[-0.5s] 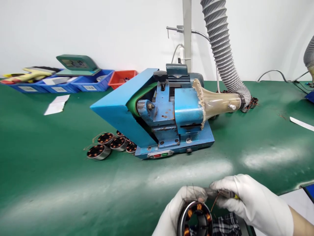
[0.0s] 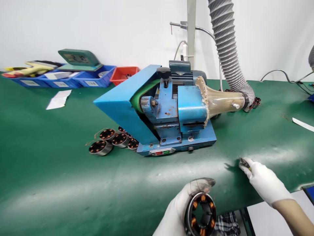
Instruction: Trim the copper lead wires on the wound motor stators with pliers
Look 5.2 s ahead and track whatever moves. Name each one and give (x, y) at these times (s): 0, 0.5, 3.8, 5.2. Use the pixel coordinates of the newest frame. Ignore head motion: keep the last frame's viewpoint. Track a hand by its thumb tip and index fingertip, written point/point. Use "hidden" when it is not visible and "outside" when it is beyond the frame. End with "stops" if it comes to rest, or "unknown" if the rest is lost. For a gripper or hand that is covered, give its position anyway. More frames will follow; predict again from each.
yellow-handled cutting pliers: (246, 166) (243, 174) stops
copper-wound motor stator: (201, 214) (211, 198) hidden hidden
left hand: (206, 191)/(212, 183) (212, 183)/(214, 169) (179, 205)/(169, 172) (193, 207)/(184, 179)
right hand: (241, 165)/(240, 161) (201, 217)/(211, 183) (180, 191)/(178, 182) unknown

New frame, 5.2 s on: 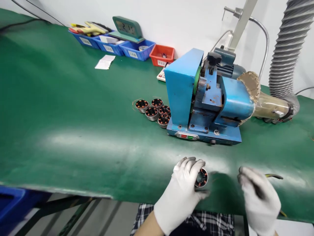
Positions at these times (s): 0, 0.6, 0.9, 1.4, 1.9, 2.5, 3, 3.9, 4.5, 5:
yellow-handled cutting pliers: (271, 180) (271, 180) (271, 180) (271, 180) (271, 180) (271, 180) (271, 180) (267, 185) (269, 186) (238, 210)
copper-wound motor stator: (200, 178) (206, 180) (208, 178) (205, 177) (206, 180) (216, 193) (210, 202) (193, 178) (208, 179) (220, 194)
left hand: (206, 195)/(206, 167) (207, 183)/(212, 175) (211, 181)/(213, 181) (209, 185)/(211, 167) (210, 195)/(216, 192) (209, 193)/(221, 171) (210, 204)/(223, 193) (196, 187)/(200, 169) (206, 180)/(210, 182) (217, 192)/(222, 195)

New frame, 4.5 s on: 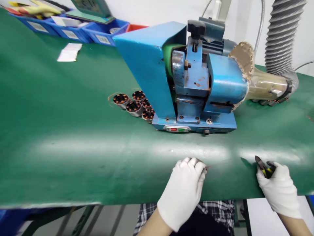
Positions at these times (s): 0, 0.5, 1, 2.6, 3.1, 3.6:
yellow-handled cutting pliers: (265, 169) (233, 200) (232, 195) hidden (313, 173) (313, 173)
copper-wound motor stator: (202, 171) (216, 184) (215, 184) (203, 168) (217, 182) (214, 188)
left hand: (200, 172)/(204, 173) (212, 183)/(218, 184) (212, 183)/(218, 183) (216, 197)/(205, 157) (190, 191)/(212, 161) (216, 191)/(216, 166)
right hand: (259, 167)/(269, 162) (226, 213)/(217, 199) (221, 202)/(217, 202) unknown

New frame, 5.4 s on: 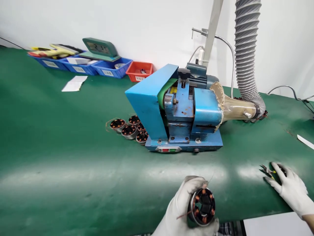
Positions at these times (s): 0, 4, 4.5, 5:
yellow-handled cutting pliers: hidden (237, 193) (245, 180) (245, 180)
copper-wound motor stator: (202, 206) (185, 232) (202, 205) (210, 215)
left hand: (210, 223)/(206, 186) (194, 201)/(197, 210) (216, 216)/(207, 180) (205, 181)/(209, 198)

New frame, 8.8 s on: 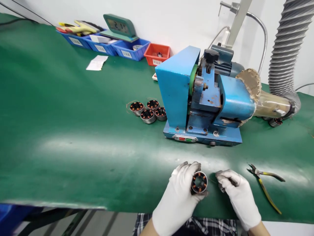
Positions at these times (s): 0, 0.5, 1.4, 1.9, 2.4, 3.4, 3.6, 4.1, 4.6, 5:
copper-wound motor stator: (199, 182) (200, 185) (199, 188) (198, 190) (199, 188) (199, 187) (200, 187) (199, 187) (207, 187) (208, 183)
left hand: (198, 192)/(199, 167) (202, 191)/(204, 171) (200, 204)/(206, 171) (205, 196)/(204, 174) (209, 203)/(204, 174) (207, 199)/(204, 176) (207, 199)/(204, 172) (204, 199)/(203, 178) (227, 225)/(210, 162) (206, 188)/(211, 182)
right hand: (218, 178)/(217, 179) (203, 184)/(201, 177) (223, 167)/(220, 162) (204, 193)/(195, 191) (209, 176)/(208, 176) (210, 180)/(209, 172) (203, 176)/(203, 180) (227, 165)/(225, 168) (213, 204)/(202, 171) (215, 184)/(210, 190)

